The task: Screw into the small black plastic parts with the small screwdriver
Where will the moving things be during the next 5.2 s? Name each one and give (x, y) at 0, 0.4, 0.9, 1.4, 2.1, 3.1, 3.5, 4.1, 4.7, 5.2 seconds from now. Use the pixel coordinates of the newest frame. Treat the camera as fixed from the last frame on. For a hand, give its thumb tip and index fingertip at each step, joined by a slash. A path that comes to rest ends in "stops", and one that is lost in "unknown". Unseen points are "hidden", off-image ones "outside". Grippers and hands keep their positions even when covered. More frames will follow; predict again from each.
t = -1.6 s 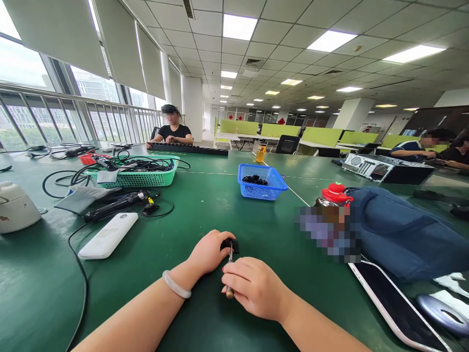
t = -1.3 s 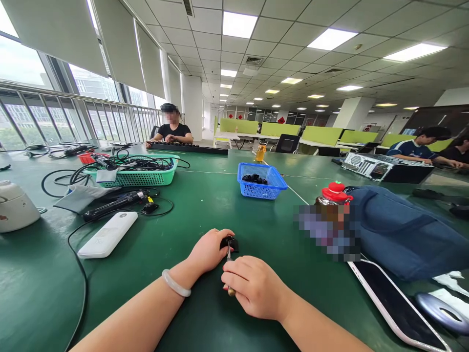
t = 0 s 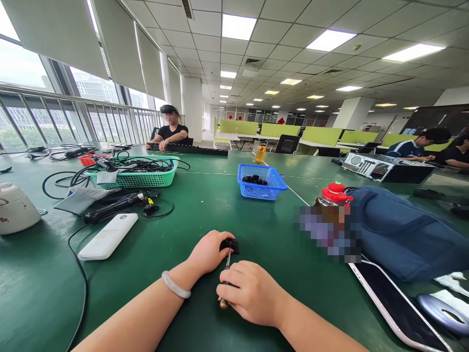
small clear-handled screwdriver: (226, 276) (239, 255) (232, 260) (244, 254) (228, 261) (223, 268) (225, 262) (246, 244) (226, 275) (242, 257)
right hand: (225, 292)/(222, 295) (248, 258)/(231, 252) (238, 278)/(218, 278) (247, 257)/(237, 250) (229, 286)/(221, 292) (219, 292)/(211, 300) (226, 279)/(214, 284) (256, 246)/(246, 238) (227, 284)/(218, 295) (248, 256)/(234, 257)

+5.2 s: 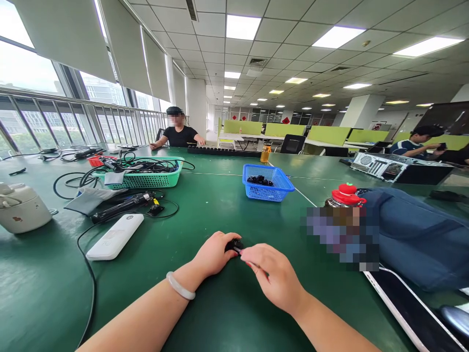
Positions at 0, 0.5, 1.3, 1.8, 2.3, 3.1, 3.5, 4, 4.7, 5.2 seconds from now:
small clear-handled screwdriver: (249, 260) (229, 270) (239, 256) (248, 245) (262, 243) (252, 252) (263, 249) (263, 250) (258, 253) (255, 252)
black plastic housing part: (235, 245) (235, 247) (234, 245) (235, 245) (234, 248) (236, 253) stops
tiny black plastic insert: hidden hidden hidden (240, 237) (252, 240) stops
left hand: (233, 251)/(240, 238) (233, 252)/(239, 236) (231, 251)/(239, 234) (234, 252)/(240, 231) (237, 252)/(240, 239) (243, 261)/(247, 245) (242, 265)/(246, 242) (242, 265)/(247, 247) stops
right hand: (255, 260)/(241, 261) (229, 302)/(216, 299) (245, 277)/(228, 275) (255, 256)/(243, 251) (271, 242)/(263, 240) (249, 250)/(246, 248) (266, 248)/(261, 239) (268, 247)/(263, 238) (263, 248)/(256, 239) (262, 250)/(254, 240)

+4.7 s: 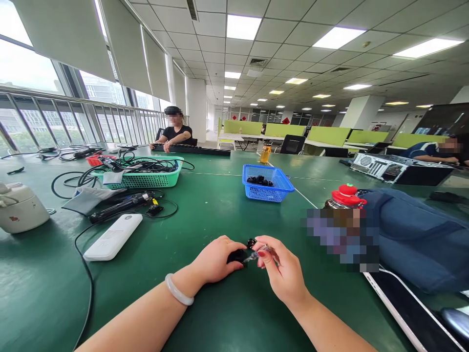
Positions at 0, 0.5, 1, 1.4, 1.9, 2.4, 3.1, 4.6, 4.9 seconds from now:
small clear-handled screwdriver: (258, 254) (254, 253) (255, 253) (255, 253) (257, 251) (253, 252) (252, 251) (269, 241) (277, 238)
left hand: (242, 267)/(248, 249) (240, 268)/(248, 249) (242, 266)/(246, 248) (240, 266)/(247, 248) (241, 266)/(247, 248) (243, 266)/(246, 251) (243, 261)/(248, 249) (247, 268)/(251, 237) (233, 259)/(247, 253)
right hand: (262, 249)/(256, 240) (261, 251)/(253, 241) (255, 253)/(251, 247) (260, 252)/(253, 245) (255, 250)/(253, 249) (254, 252)/(248, 243) (252, 250)/(243, 241) (274, 239)/(271, 236) (289, 231)/(287, 228)

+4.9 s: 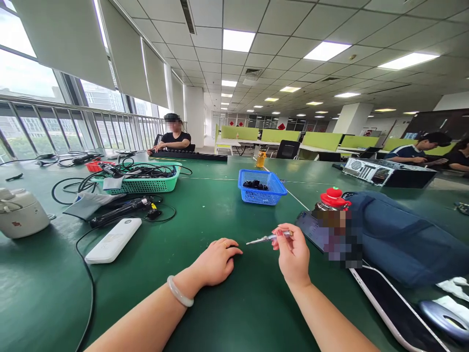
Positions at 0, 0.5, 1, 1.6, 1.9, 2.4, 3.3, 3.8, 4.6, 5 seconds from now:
left hand: (229, 258)/(242, 253) (164, 235)/(176, 230) (159, 231)/(168, 221) (159, 226)/(162, 219) (160, 224)/(162, 219) (155, 221)/(160, 212) (147, 224)/(155, 216) (148, 229)/(155, 220) (154, 224)/(156, 224) (153, 225)/(160, 216)

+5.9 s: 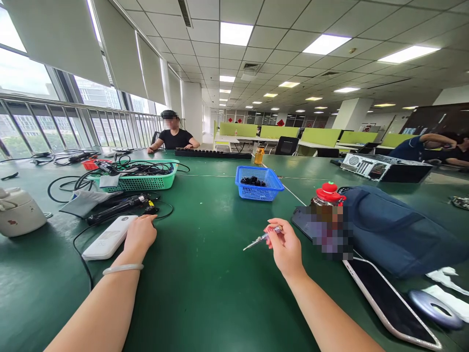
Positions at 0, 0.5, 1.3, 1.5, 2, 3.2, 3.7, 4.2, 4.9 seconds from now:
left hand: (148, 227)/(156, 216) (147, 227)/(156, 213) (151, 218)/(152, 214) (148, 218)/(150, 210) (148, 218)/(148, 210) (153, 218)/(149, 213) (151, 219)/(151, 213) (149, 220)/(152, 215) (146, 223)/(149, 213)

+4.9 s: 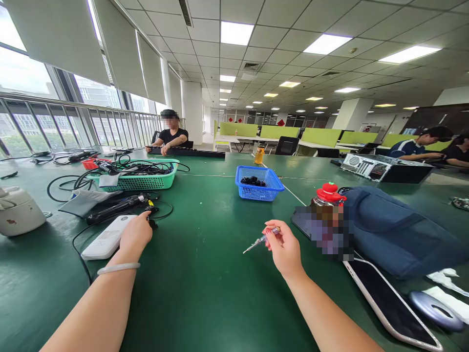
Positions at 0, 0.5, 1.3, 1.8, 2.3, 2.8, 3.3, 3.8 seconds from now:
left hand: (145, 222)/(148, 212) (141, 221)/(145, 214) (150, 213)/(147, 218) (154, 214)/(147, 219) (156, 215)/(146, 220) (151, 216)/(144, 218) (140, 248)/(143, 238) (149, 221)/(137, 221)

